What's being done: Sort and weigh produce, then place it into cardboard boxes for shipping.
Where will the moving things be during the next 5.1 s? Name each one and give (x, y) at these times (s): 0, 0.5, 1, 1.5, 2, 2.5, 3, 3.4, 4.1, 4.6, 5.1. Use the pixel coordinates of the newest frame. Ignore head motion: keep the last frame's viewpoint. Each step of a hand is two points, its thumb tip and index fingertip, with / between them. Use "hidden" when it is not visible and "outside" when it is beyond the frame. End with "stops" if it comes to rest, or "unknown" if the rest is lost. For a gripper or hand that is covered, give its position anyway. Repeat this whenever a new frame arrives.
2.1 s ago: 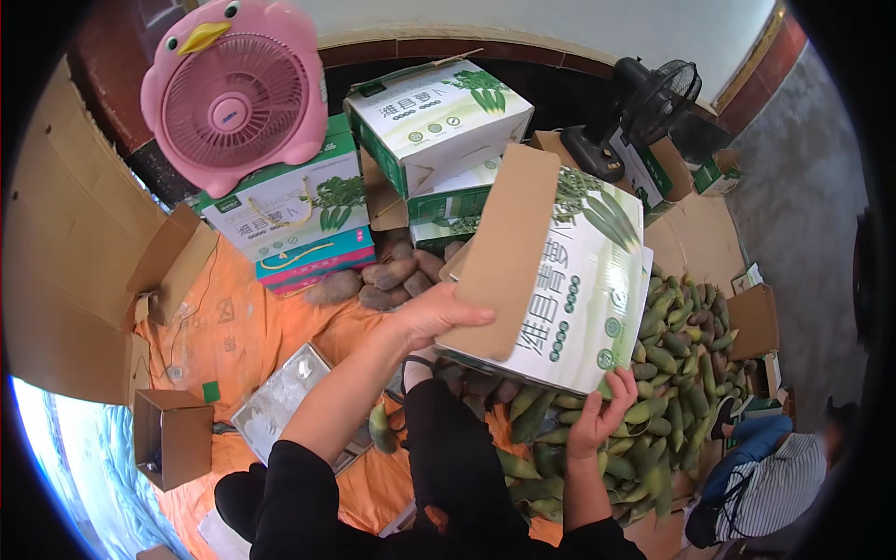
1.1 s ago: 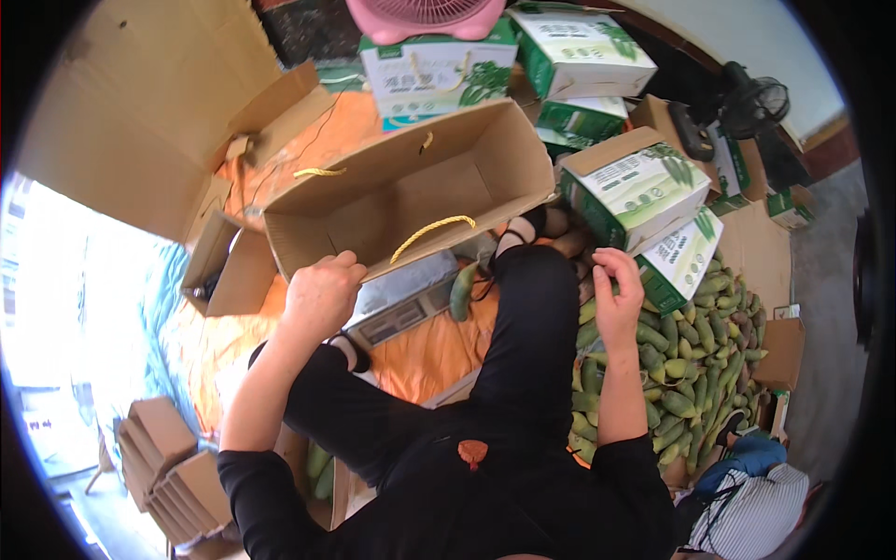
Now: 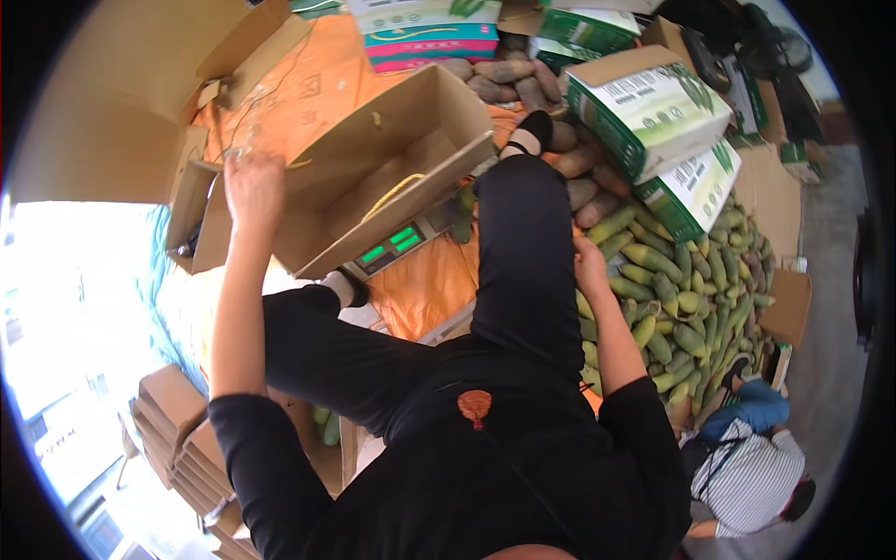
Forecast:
green radish: hidden hidden hidden (589, 322) (581, 125) (349, 201) (396, 185) stops
green radish: hidden (591, 291) (591, 291) (591, 291) (591, 291) (591, 291) (591, 291) (591, 291) hidden hidden (528, 74)
left hand: (277, 174)/(273, 172) (373, 249)/(365, 201) (350, 242)/(349, 222) (352, 237)/(355, 220) (352, 231)/(353, 216) (346, 238)/(350, 220) (348, 237)/(350, 220) (348, 240)/(351, 223) (351, 244)/(355, 230) (348, 245)/(356, 230) (351, 237)/(355, 222)
right hand: (566, 250)/(565, 244) (549, 300)/(549, 298) (589, 337)/(594, 316) (613, 329)/(613, 314) (615, 161)/(627, 120) (364, 187)/(356, 181) (513, 95)/(509, 75) (531, 238)/(530, 235) (495, 256)/(493, 247) (520, 248)/(522, 240) (533, 96)/(547, 31)

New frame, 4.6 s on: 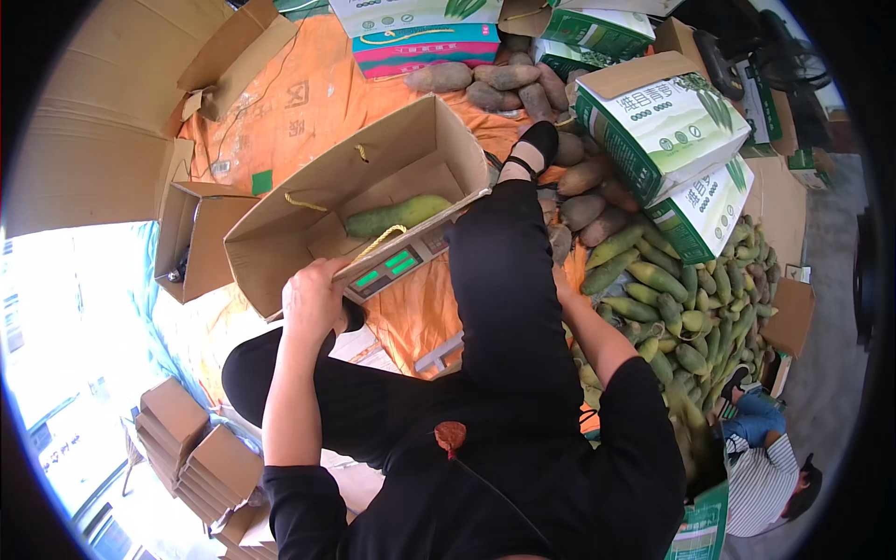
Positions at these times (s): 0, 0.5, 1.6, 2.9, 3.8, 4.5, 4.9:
white and green cardboard box with yellow rope handles: (357, 203) (352, 201) (352, 203) (340, 220) (346, 204) (339, 203) (357, 203)
green radish: hidden (543, 92) (354, 203) (354, 203) hidden hidden hidden
green radish: hidden hidden (623, 285) (321, 162) hidden hidden (406, 184)
green radish: hidden hidden hidden hidden hidden (664, 344) (681, 339)
left hand: (339, 282)/(347, 265) (342, 273)/(346, 256) (332, 278)/(336, 254) (342, 278)/(341, 258) (334, 278)/(333, 259) (322, 280)/(318, 239) (339, 294)/(317, 258)
right hand: (523, 269)/(525, 259) (557, 144)/(579, 55) (614, 301)/(638, 304) (401, 179)/(378, 150) (656, 328)/(668, 320) (655, 351)/(678, 348) (672, 348)/(695, 334)

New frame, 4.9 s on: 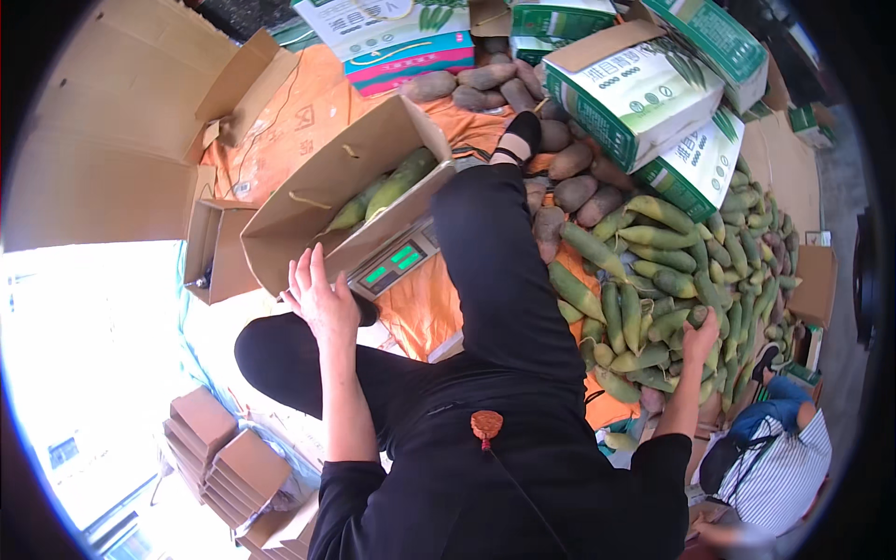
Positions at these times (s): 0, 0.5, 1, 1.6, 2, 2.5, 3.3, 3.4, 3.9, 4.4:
green radish: (699, 316) (591, 102) (334, 212) stops
green radish: (630, 315) (630, 315) (630, 315) (630, 315) (629, 311) (628, 307) (516, 154) (431, 144) (375, 216) (375, 216)
right hand: (687, 324)/(710, 306) (583, 143)/(620, 63) (293, 242)/(286, 209) (632, 317)/(634, 323) (623, 341)/(636, 337) (616, 326)/(627, 332) (560, 203)/(562, 175) (500, 177)/(505, 143) (458, 149)/(455, 119) (600, 289)/(601, 287)

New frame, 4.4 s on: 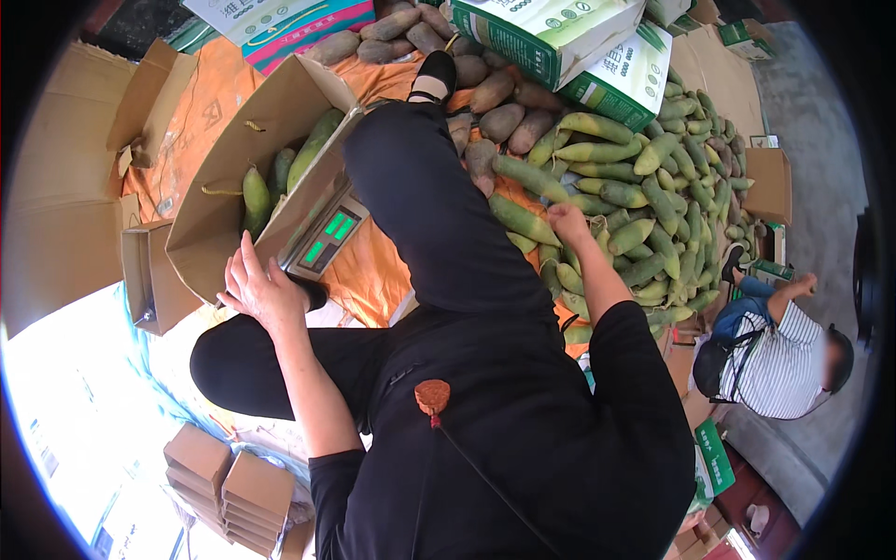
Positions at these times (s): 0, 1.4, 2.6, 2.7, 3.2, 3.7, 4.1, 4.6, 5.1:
long green radish: (529, 178) (523, 184) (264, 160) (272, 189) stops
left hand: (271, 263)/(247, 234) (266, 273)/(242, 243) (274, 265)/(248, 235) (275, 265)/(249, 236) (273, 264)/(246, 235) (273, 263)/(247, 236) (269, 262)/(251, 234) (265, 221)/(258, 214) (274, 244)/(270, 226)
right hand: (547, 215)/(548, 212) (553, 176)/(541, 190) (255, 131)/(271, 96) (276, 128)/(289, 93) (519, 42)/(510, 27) (427, 9)/outside (332, 57)/(335, 51) (353, 56)/(348, 48) (316, 52)/(318, 43)

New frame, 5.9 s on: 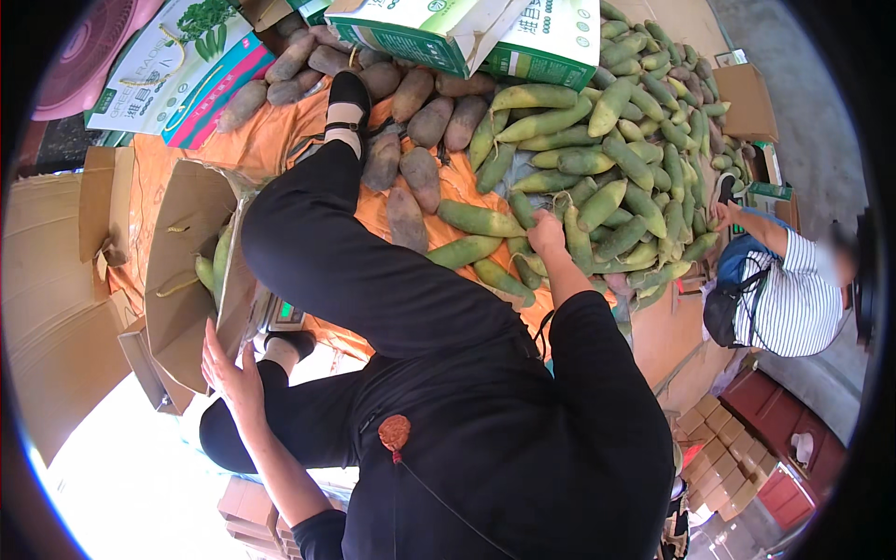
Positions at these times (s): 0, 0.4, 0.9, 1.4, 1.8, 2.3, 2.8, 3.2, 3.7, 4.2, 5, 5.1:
white and green cardboard box with yellow rope handles: (203, 273) (203, 273) (203, 273) (203, 273) (203, 273) (203, 273) (203, 273) (203, 279) (214, 271) (173, 296) (329, 464) (371, 475)
green radish: (524, 213) (527, 218) (515, 157) (101, 206) (179, 251) (229, 237) (229, 237) (229, 237) (229, 237) (229, 237) hidden hidden
left hand: (245, 347)/(207, 321) (246, 352)/(208, 324) (256, 342)/(214, 320) (259, 338)/(216, 317) (257, 340)/(215, 320) (251, 347)/(211, 324) (174, 357)/(150, 346) (177, 355)/(177, 368) (191, 350)/(194, 361) (167, 375)/(168, 380) (363, 518)/(367, 515) (361, 512)/(364, 509)
right hand: (531, 231)/(536, 217) (538, 248)/(552, 230) (528, 201)/(534, 170) (165, 266)/(142, 203) (169, 298)/(180, 276) (185, 160)/(183, 147) (221, 145)/(221, 135) (197, 181)/(215, 157) (245, 162)/(254, 148) (185, 179)/(205, 156) (307, 429)/(302, 421) (334, 430)/(328, 420)

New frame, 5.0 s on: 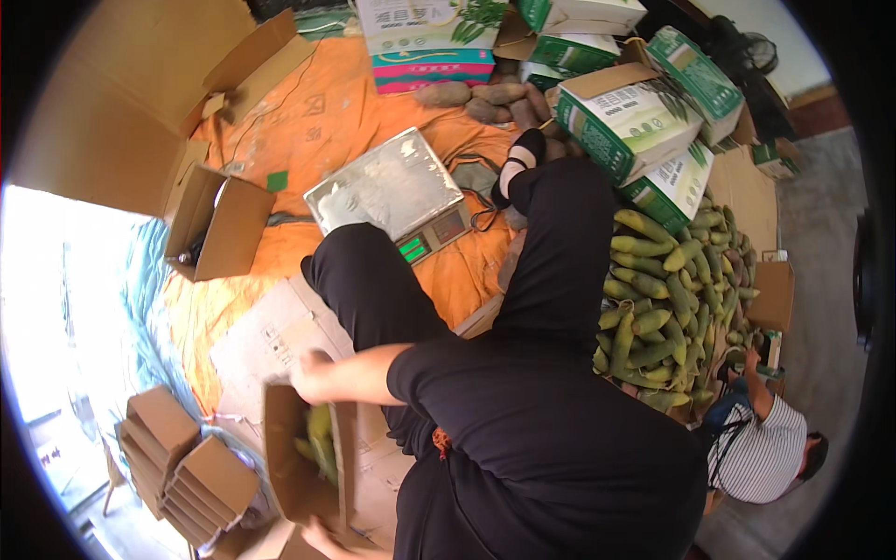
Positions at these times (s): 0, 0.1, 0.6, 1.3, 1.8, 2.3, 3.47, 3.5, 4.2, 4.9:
white and green cardboard box with yellow rope handles: (311, 451) (348, 480) (345, 473) hidden hidden hidden hidden hidden hidden hidden
green and white printed cardboard box: (696, 81) (696, 81) (696, 81) (696, 81) (668, 56) (666, 57) (741, 99) (746, 102) (760, 97) (434, 67)
left hand: (308, 523)/(313, 523) (308, 517)/(311, 516) (260, 459)/(255, 457) (220, 319)/(206, 300) (241, 260)/(231, 238) (268, 212)/(262, 203) (295, 212)/(290, 188) (300, 209)/(297, 183) outside (314, 82)/(313, 61)
right hand: (310, 405)/(307, 396) (336, 420)/(332, 408) (263, 267)/(269, 262) (646, 114)/(648, 92) (668, 89)/(663, 50) (657, 97)/(657, 45) (732, 139)/(740, 84) (736, 141)/(744, 86) (724, 152)/(711, 121) (584, 168)/(574, 144)

